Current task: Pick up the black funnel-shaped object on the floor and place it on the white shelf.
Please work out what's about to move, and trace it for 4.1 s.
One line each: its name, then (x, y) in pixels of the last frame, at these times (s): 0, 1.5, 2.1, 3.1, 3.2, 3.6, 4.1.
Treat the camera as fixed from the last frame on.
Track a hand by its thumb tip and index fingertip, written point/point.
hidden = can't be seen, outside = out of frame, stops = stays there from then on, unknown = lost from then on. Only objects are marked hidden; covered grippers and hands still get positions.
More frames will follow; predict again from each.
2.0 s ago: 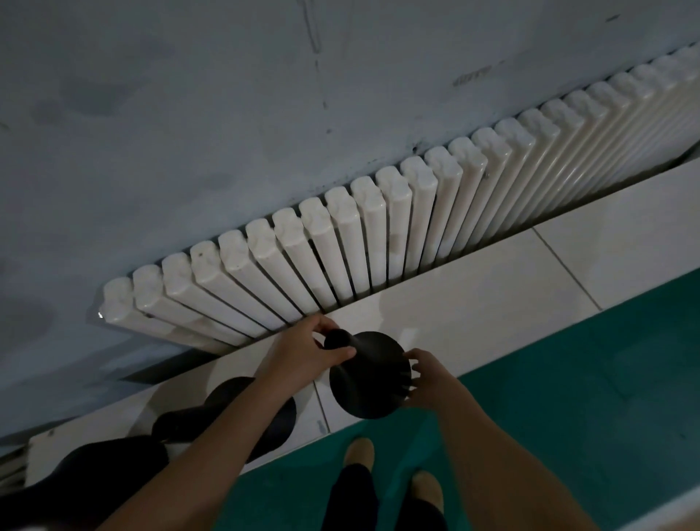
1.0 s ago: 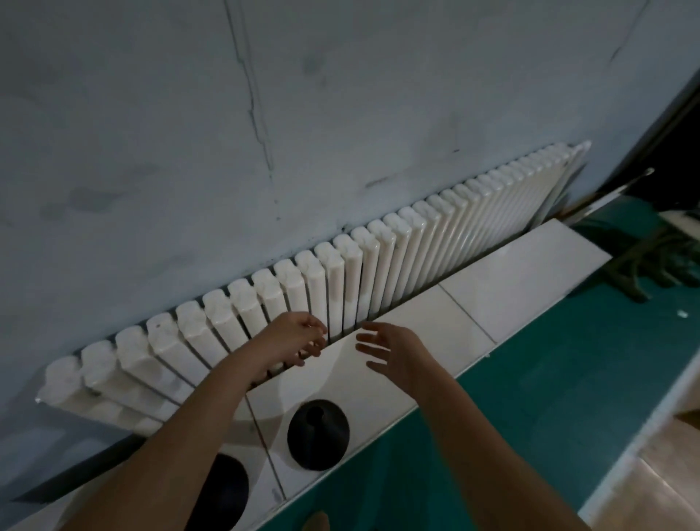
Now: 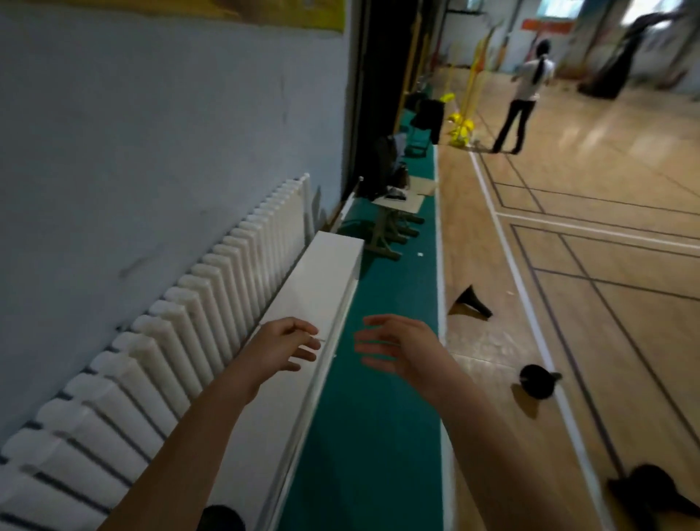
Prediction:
left hand: (304, 333)/(318, 336) outside outside outside outside (668, 484)/(662, 488) (672, 481)/(671, 485)
right hand: (378, 333)/(361, 326) outside outside outside outside outside outside

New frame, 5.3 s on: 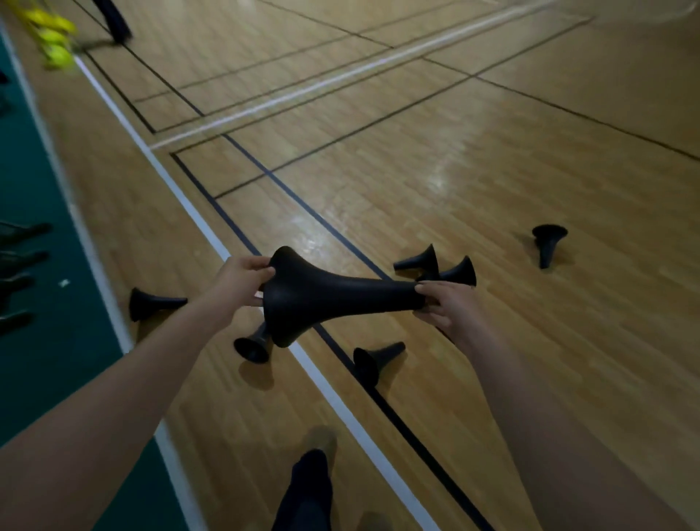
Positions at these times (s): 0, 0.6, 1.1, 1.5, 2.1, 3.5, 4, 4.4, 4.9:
black funnel-shaped cone: (326, 297) (106, 364) outside outside hidden hidden hidden hidden hidden
left hand: (272, 268)/(277, 262) outside outside unknown
right hand: (416, 289)/(418, 283) (185, 316)/(193, 309) outside outside unknown

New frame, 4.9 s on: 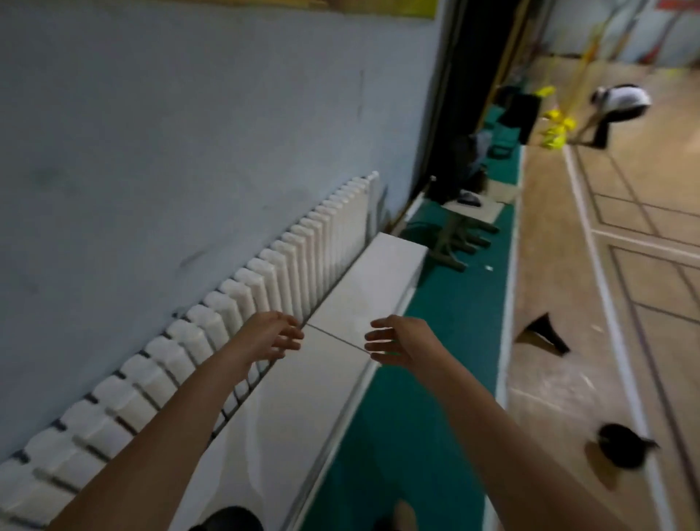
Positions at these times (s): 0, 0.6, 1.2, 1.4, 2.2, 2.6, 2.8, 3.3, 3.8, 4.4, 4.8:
left hand: (288, 323)/(300, 326) (672, 464)/(690, 483) unknown
right hand: (380, 323)/(370, 329) outside unknown

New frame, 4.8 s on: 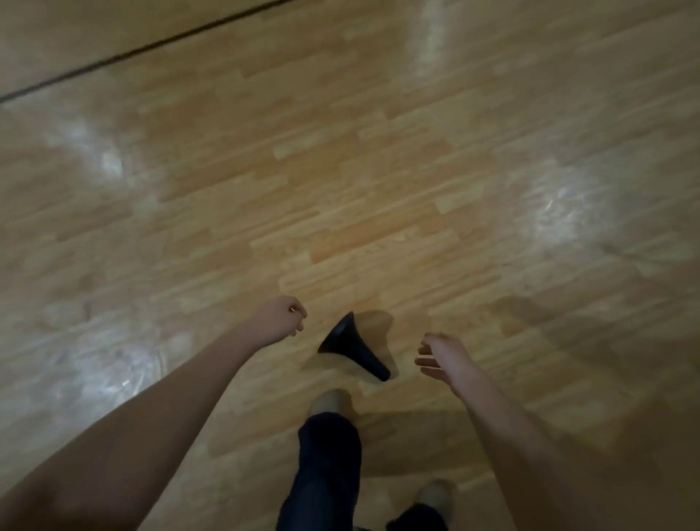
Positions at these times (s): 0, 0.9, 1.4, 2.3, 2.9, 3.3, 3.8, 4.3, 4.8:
black funnel-shaped cone: (351, 345) (350, 336) (345, 300) outside hidden hidden hidden hidden hidden
left hand: (297, 308)/(307, 316) (336, 330)/(338, 333) (315, 284)/(321, 284) unknown
right hand: (424, 340)/(419, 344) (384, 352)/(382, 355) (416, 326)/(418, 325) unknown

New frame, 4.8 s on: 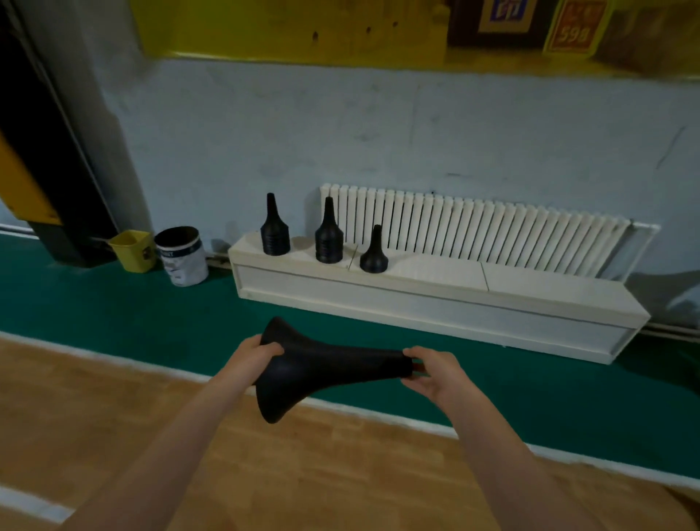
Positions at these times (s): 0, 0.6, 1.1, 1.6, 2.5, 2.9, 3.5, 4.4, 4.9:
black funnel-shaped cone: (318, 367) (333, 261) (352, 228) (378, 211) (374, 242) (374, 242) (374, 242) hidden hidden
left hand: (283, 348)/(283, 344) (312, 235)/(312, 234) (337, 202)/(335, 204) (365, 189)/(365, 191) (362, 211)/(361, 216) (375, 200)/(377, 202) (410, 183)/(415, 183) (480, 244)/(482, 249) (550, 257)/(552, 261)
right hand: (401, 354)/(407, 357) (386, 237)/(387, 239) (393, 206)/(395, 207) (409, 182)/(411, 184) (382, 202)/(387, 205) (398, 193)/(398, 197) (424, 187)/(425, 189) (484, 267)/(481, 269) (561, 281)/(558, 284)

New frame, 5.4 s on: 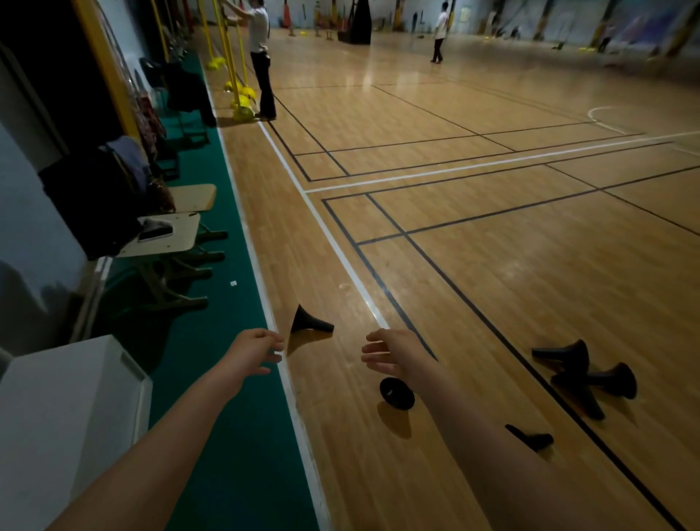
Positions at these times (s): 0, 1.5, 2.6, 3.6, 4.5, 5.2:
black funnel-shaped cone: (308, 322) (308, 322) (304, 305) (273, 162) (201, 169) (102, 332)
left hand: (273, 340)/(284, 341) (291, 236)/(295, 239) (296, 291)/(294, 294) (257, 134)/(261, 139) (175, 141)/(177, 149) (67, 334)/(54, 344)
right hand: (367, 336)/(365, 341) (336, 238)/(338, 242) (329, 301)/(335, 306) (311, 159)/(309, 158) (247, 148)/(242, 146) (133, 246)/(123, 249)

